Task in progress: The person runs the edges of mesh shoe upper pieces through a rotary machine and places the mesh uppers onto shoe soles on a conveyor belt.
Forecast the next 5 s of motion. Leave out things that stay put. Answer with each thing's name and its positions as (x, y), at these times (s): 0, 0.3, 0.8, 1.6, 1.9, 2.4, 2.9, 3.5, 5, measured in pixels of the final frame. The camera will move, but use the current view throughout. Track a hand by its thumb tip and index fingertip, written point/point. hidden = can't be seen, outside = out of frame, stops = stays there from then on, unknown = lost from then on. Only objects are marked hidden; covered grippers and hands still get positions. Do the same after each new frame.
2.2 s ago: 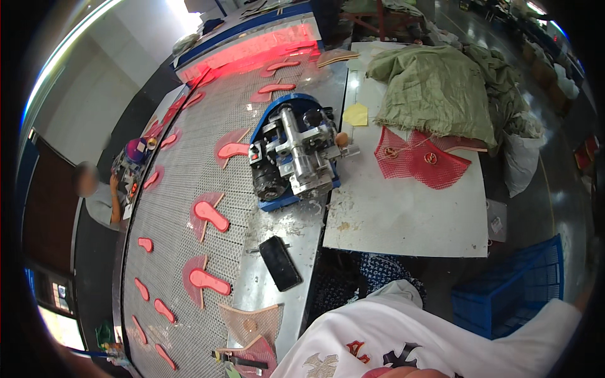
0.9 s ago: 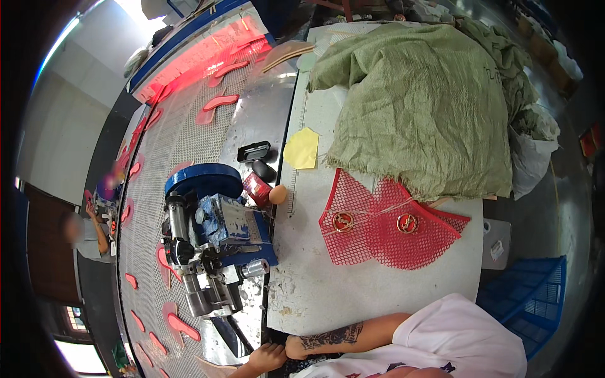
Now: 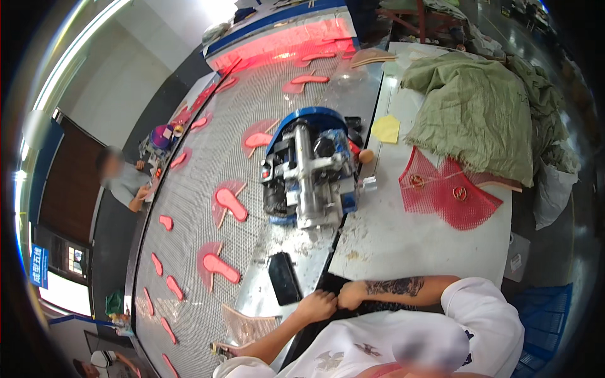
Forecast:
red mesh shoe upper with gold emblem: (460, 196) (460, 196) (463, 197) (393, 296) (393, 258) (383, 240) (391, 238) (330, 251) (202, 295)
left hand: (334, 308)/(330, 304) (337, 301)/(334, 299) (341, 296)/(339, 294) (381, 287)/(384, 281) (363, 240)/(377, 256) (344, 225)/(365, 225) (349, 227)/(368, 226) (321, 263)/(336, 270) (224, 309)/(215, 299)
right hand: (351, 308)/(348, 307) (383, 269)/(374, 265) (476, 209)/(488, 204) (390, 277)/(391, 265) (419, 266)/(421, 240) (406, 230)/(411, 190) (416, 221)/(414, 192) (347, 222)/(338, 214) (374, 252)/(370, 249)

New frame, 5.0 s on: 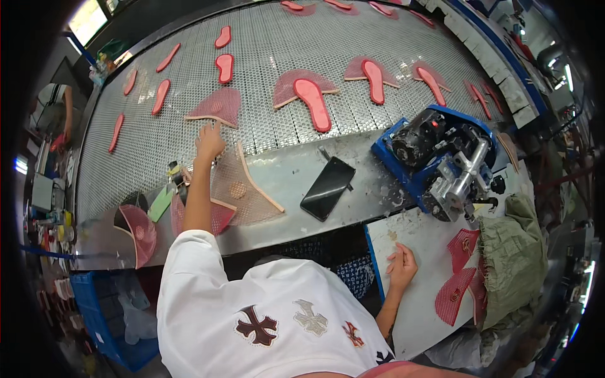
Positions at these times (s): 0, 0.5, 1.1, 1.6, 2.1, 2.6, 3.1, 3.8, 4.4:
red mesh shoe upper with gold emblem: (216, 108) (235, 100) stops
pink shoe sole: (225, 68) (225, 68) (233, 52) (207, 73) (241, 115) (261, 131) (287, 124) stops
left hand: (217, 140)/(220, 123) (237, 87)/(218, 80) (232, 77)/(218, 73) (203, 111)/(178, 96) (214, 137)/(199, 113) (263, 146)/(254, 115) (308, 182)/(313, 153) (309, 173)/(309, 155) (312, 176)/(314, 158)
right hand: (398, 251)/(397, 245) (401, 251)/(397, 247) (406, 246)/(397, 245) (405, 243)/(398, 239) (396, 239)/(392, 237) (434, 285)/(455, 294) (434, 286)/(451, 290) stops

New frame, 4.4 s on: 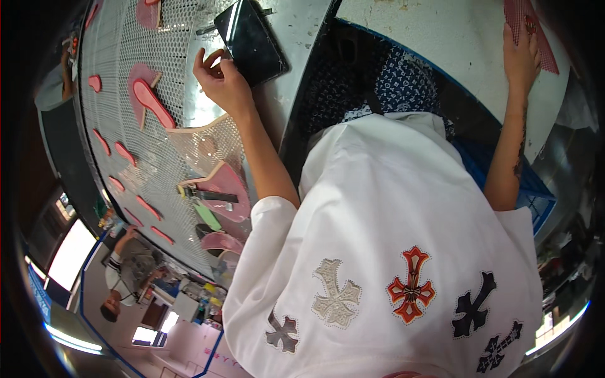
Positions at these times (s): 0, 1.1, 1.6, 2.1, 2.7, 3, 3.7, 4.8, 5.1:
red mesh shoe upper with gold emblem: (528, 27) (526, 20) (525, 21) (520, 16) (535, 29) (548, 39) (470, 17) outside outside
left hand: (226, 60)/(207, 51) (229, 64)/(210, 50) (227, 65)/(210, 51) (221, 65)/(205, 52) (224, 64)/(205, 51) (275, 39)/(264, 17) outside outside outside/(463, 21)
right hand: (503, 29)/(522, 22) (503, 28)/(523, 22) (503, 30)/(521, 22) (502, 27)/(520, 19) (538, 56)/(539, 50) unknown

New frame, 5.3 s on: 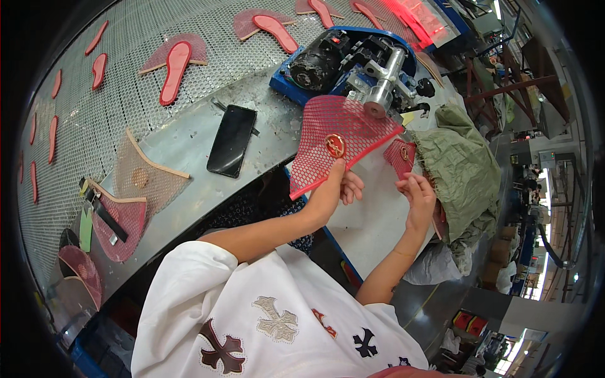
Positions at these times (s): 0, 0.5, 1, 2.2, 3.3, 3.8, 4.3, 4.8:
red mesh shoe upper with gold emblem: (336, 141) (135, 112) (92, 120) (131, 78) stops
red mesh shoe upper with gold emblem: (438, 221) (438, 221) (438, 221) (438, 221) (438, 221) (435, 214) (423, 215) (440, 232)
pink shoe sole: (99, 71) (99, 71) (99, 71) (106, 60) (114, 96) (131, 92) stops
left hand: (338, 160)/(359, 188) (148, 126)/(155, 115) (98, 143)/(92, 121) (115, 70)/(93, 74) (125, 122)/(106, 106) (196, 116)/(177, 99) (195, 114)/(182, 100) (252, 154)/(261, 143)
right hand: (415, 177)/(410, 173) (327, 172)/(321, 171) (328, 173)/(323, 170) (335, 170)/(330, 170) (366, 181)/(355, 178) (420, 206)/(425, 213) (387, 207)/(396, 209) (434, 251)/(441, 243)

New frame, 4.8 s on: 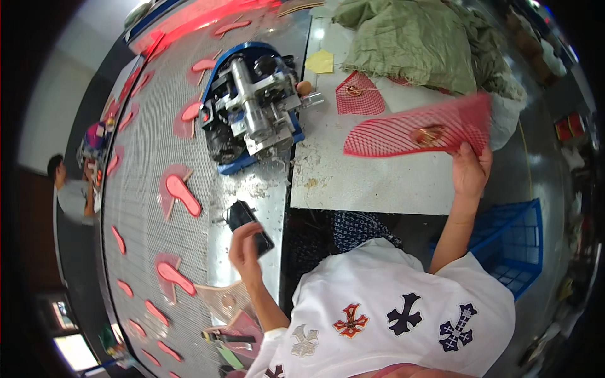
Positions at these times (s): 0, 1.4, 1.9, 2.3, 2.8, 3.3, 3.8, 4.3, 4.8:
red mesh shoe upper with gold emblem: (427, 132) (317, 159) (298, 171) (276, 187) (172, 321) (176, 339) (180, 323) (173, 306) (173, 306)
pink shoe sole: (157, 313) (157, 313) (157, 313) (157, 313) (157, 313) (157, 313) (157, 313) (151, 297) (152, 307)
left hand: (254, 238)/(252, 226) (283, 145)/(296, 137) (304, 191)/(330, 206) (298, 189)/(327, 191) (192, 305)/(191, 295) (190, 336)/(179, 335) (186, 318)/(179, 320) (167, 301)/(160, 311) (171, 317)/(164, 319)
right hand: (450, 144)/(449, 130) (339, 176)/(332, 169) (343, 149)/(344, 161) (372, 149)/(370, 161) (310, 207)/(316, 213) (310, 198)/(319, 206) (313, 199)/(324, 207) (316, 205)/(327, 213) (317, 206)/(329, 213)

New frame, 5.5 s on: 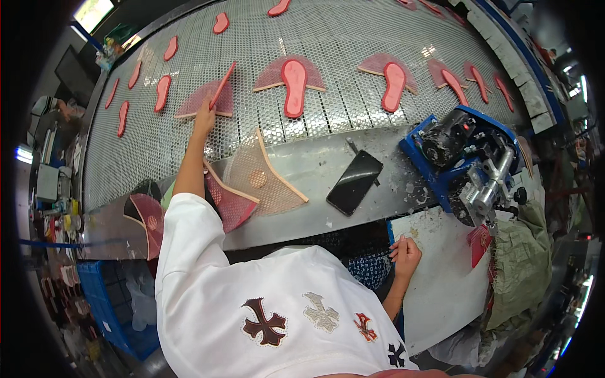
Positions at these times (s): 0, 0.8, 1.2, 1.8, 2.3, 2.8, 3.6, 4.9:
red mesh shoe upper with gold emblem: (479, 243) (479, 243) (479, 243) (487, 243) (465, 280) (425, 263) (457, 245) (354, 167)
pink shoe sole: (223, 85) (235, 114) (249, 118) stops
left hand: (213, 106)/(211, 90) (250, 133)/(238, 103) (330, 159)/(325, 128) (323, 177)/(320, 148) (350, 189)/(357, 175) (420, 245)/(428, 240) (451, 232)/(455, 234) (357, 184)/(368, 180)
right hand: (403, 236)/(396, 247) (417, 254)/(411, 253) (458, 264)/(476, 267) (476, 253)/(493, 257) (468, 301)/(475, 293) (425, 288)/(445, 276) (467, 267)/(472, 256) (423, 251)/(418, 246)

